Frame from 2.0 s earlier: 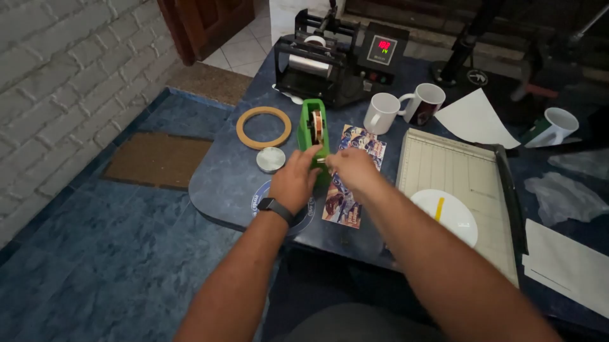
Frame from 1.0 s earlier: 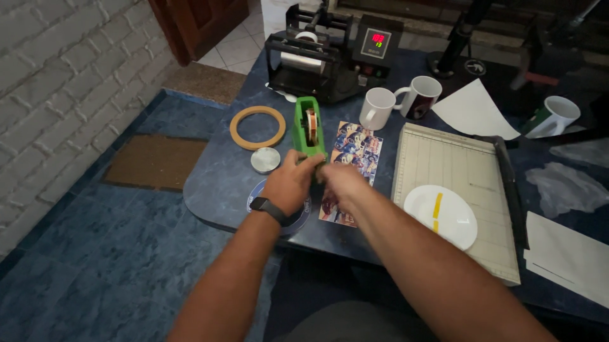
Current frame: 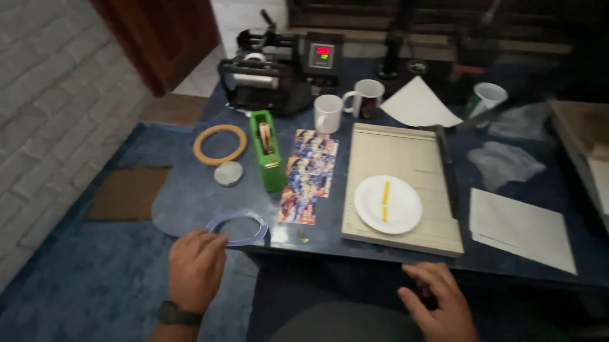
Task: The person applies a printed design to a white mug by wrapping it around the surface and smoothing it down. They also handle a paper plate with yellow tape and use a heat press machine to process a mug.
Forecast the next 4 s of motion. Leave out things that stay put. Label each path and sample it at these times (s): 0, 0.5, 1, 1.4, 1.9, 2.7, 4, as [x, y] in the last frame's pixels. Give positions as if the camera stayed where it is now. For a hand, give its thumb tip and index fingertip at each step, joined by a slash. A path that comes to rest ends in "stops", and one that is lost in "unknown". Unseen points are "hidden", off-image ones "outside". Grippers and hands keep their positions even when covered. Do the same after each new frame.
paper ring, blue print with white back: [237, 228] [400, 257] [401, 224] [402, 209] [400, 209] [390, 205] [390, 206]
short strip of yellow tape: hidden hidden [473, 182] [468, 168] [417, 179] [453, 168] [413, 148]
left hand: [221, 245]/[227, 239] [393, 250]/[398, 241] [370, 209]/[368, 204] [372, 197]/[370, 189] [399, 213]/[391, 181] [352, 198]/[356, 199] [367, 195]/[360, 186]
right hand: [403, 291]/[403, 267] [415, 268]/[436, 219] [451, 225]/[479, 181] [447, 207]/[471, 166] [431, 219]/[418, 174] [432, 221]/[461, 168] [421, 188]/[416, 148]

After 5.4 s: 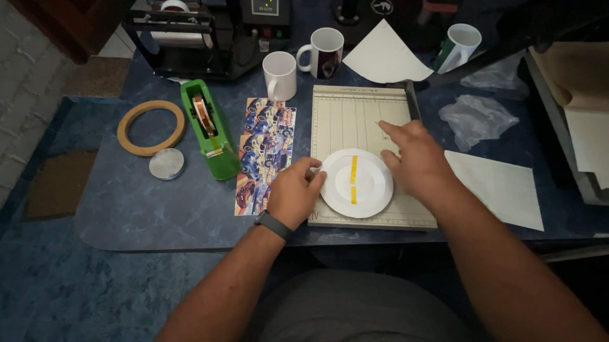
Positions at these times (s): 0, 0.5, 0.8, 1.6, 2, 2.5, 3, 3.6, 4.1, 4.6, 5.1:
right hand: [387, 154]/[382, 122] [384, 169]/[377, 128] [384, 167]/[377, 127] stops

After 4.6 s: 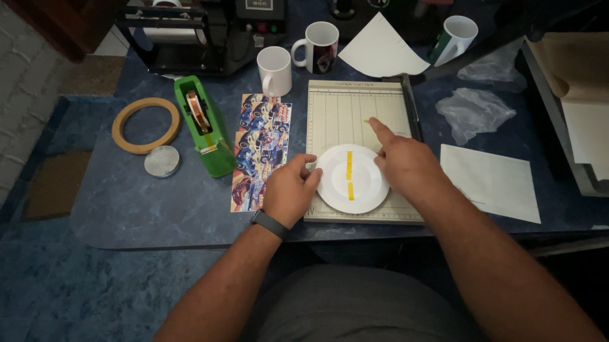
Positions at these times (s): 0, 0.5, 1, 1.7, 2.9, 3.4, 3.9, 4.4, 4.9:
short strip of yellow tape: [367, 121] [365, 121] [369, 122] [365, 183] [348, 151] stops
left hand: [317, 170]/[313, 158] [318, 170]/[314, 159] [314, 166]/[308, 159] [356, 190]/[355, 191] [340, 200]/[329, 192] stops
right hand: [380, 159]/[374, 119] [379, 158]/[372, 119] [375, 157]/[371, 127] [380, 185]/[365, 168] [350, 150]/[353, 146] stops

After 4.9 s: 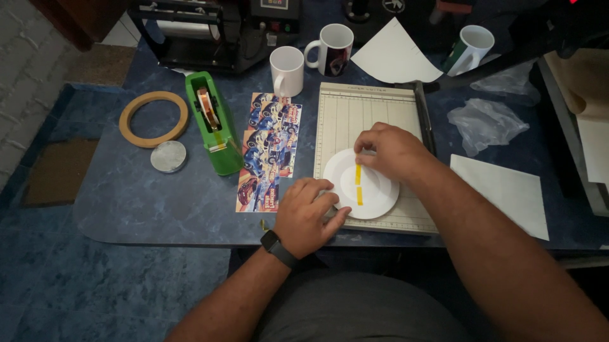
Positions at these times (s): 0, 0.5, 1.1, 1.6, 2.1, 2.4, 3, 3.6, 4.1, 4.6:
left hand: [346, 207]/[336, 201] [347, 209]/[337, 203] [347, 212]/[337, 202] [348, 215]/[336, 203] [349, 216]/[337, 204] [351, 218]/[340, 204] [349, 214]/[341, 205] [350, 212]/[348, 208] stops
right hand: [359, 159]/[361, 154] [360, 159]/[358, 150] [356, 161]/[360, 154] [351, 163]/[360, 155] [358, 165]/[364, 156] [353, 164]/[361, 156] [368, 156]/[366, 138] [385, 214]/[381, 208] [385, 214]/[378, 207] [381, 216]/[380, 212]

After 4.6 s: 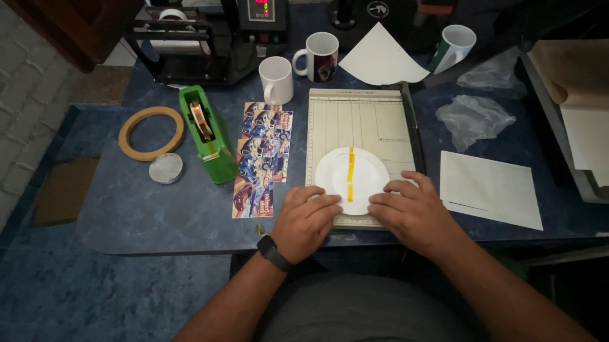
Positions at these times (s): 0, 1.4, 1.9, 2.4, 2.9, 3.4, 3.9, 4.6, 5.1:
left hand: [336, 210]/[340, 208] [318, 21]/[291, 46] [310, 22]/[287, 43] [315, 72]/[299, 60] [250, 224]/[251, 221] [231, 188]/[209, 171] [232, 188]/[216, 171] [230, 193]/[219, 172] [227, 197]/[221, 170]

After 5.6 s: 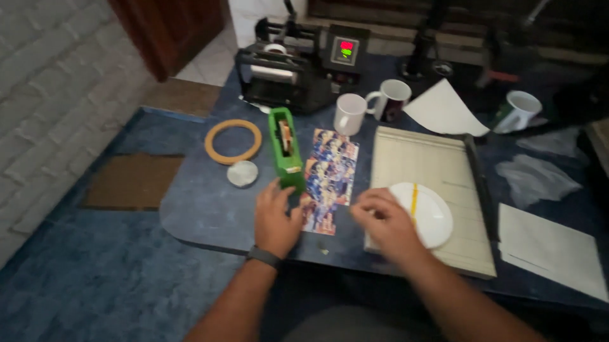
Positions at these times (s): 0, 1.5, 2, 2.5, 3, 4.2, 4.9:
short strip of yellow tape: hidden hidden [423, 248] [412, 239] stops
left hand: [297, 207]/[294, 188] [442, 290]/[438, 297] [407, 255]/[406, 249] [405, 249]/[411, 242] [404, 245]/[409, 242] stops
right hand: [354, 211]/[355, 211] [446, 275]/[446, 275] [425, 245]/[428, 243] [419, 238]/[422, 237] [418, 237]/[422, 238] [426, 246]/[422, 242] [418, 252]/[418, 241]

